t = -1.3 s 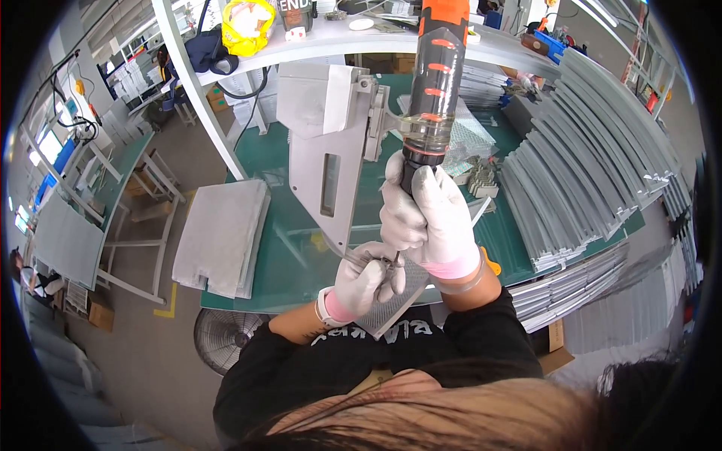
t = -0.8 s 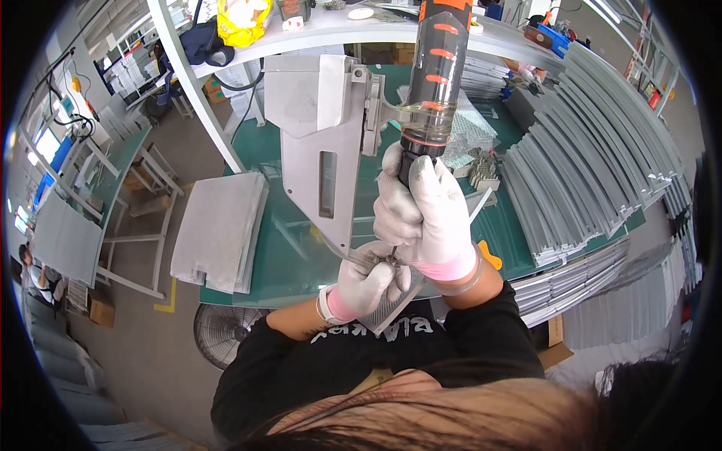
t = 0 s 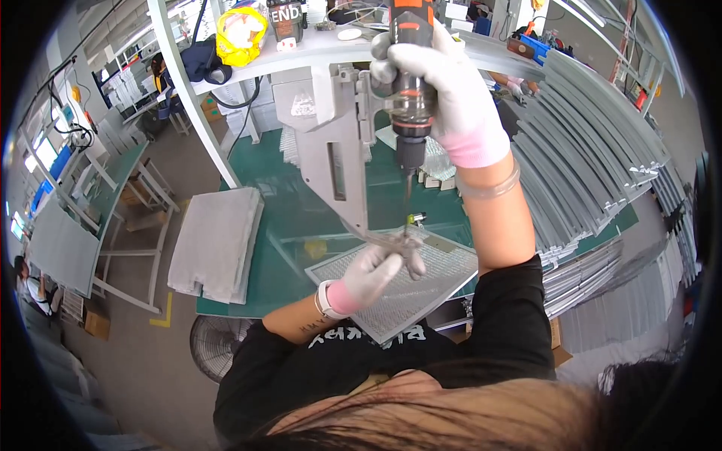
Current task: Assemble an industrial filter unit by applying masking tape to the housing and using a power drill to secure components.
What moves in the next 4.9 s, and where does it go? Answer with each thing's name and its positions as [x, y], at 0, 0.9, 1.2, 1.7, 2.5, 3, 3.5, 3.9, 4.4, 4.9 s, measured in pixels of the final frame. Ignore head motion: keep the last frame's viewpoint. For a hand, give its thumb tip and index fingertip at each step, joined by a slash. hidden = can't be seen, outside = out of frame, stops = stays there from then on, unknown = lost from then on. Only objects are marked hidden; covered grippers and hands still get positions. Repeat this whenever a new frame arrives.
orange and black power drill with gray screw feeder: [412, 79] [449, 88] [450, 87] [457, 90] [441, 113] [432, 121] [424, 138] [394, 144] [397, 138] [416, 114]
framed metal mesh filter: [395, 284] [395, 284] [402, 278] [346, 235] [304, 218] [302, 213] [306, 211] [317, 237] [327, 264] [336, 284]
left hand: [402, 257]/[419, 242] [398, 324]/[436, 328] [425, 331]/[420, 317] [372, 211]/[360, 219] [390, 257]/[385, 249] [398, 254]/[389, 249] [401, 251]/[390, 247] [403, 252]/[391, 248] [398, 251]/[383, 248] [316, 358]/[312, 349]
right hand: [401, 52]/[389, 25] [433, 56]/[430, 63] [437, 45]/[428, 53] [447, 51]/[438, 59] [408, 65]/[397, 75] [393, 79]/[388, 90] [376, 122]/[373, 86] [352, 150]/[336, 101] [376, 157]/[337, 111] [393, 95]/[378, 86]

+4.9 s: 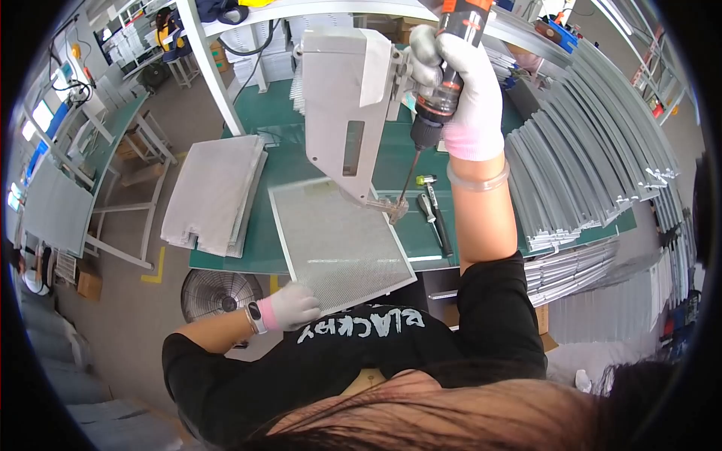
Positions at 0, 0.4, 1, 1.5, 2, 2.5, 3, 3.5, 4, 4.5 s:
orange and black power drill with gray screw feeder: [448, 73] [453, 101] [462, 158] [465, 161] [457, 207] [445, 200] [493, 53] [515, 34] stops
framed metal mesh filter: [341, 242] [345, 262] [396, 297] [398, 300] [402, 307] [402, 303] [361, 252] [357, 257] [360, 257] [366, 254]
small mallet with yellow-green head: [435, 211] [435, 211] [435, 211] [435, 211] [435, 211] [435, 211] [435, 211] [435, 211] [435, 211] [327, 195]
left hand: [312, 320]/[309, 310] [320, 216]/[309, 203] [386, 283]/[387, 267] [384, 286]/[388, 270] [394, 298]/[397, 283] [391, 296]/[397, 278] [366, 210]/[355, 204] [298, 270]/[285, 250] [312, 304]/[314, 297] [320, 299]/[322, 292]
right hand: [447, 40]/[429, 30] [442, 82]/[421, 35] [433, 141]/[428, 86] [441, 155]/[431, 95] [427, 221]/[422, 173] [419, 214]/[406, 161] [500, 30]/outside [458, 211]/[465, 186] [450, 212]/[458, 191] [348, 227]/[344, 200]

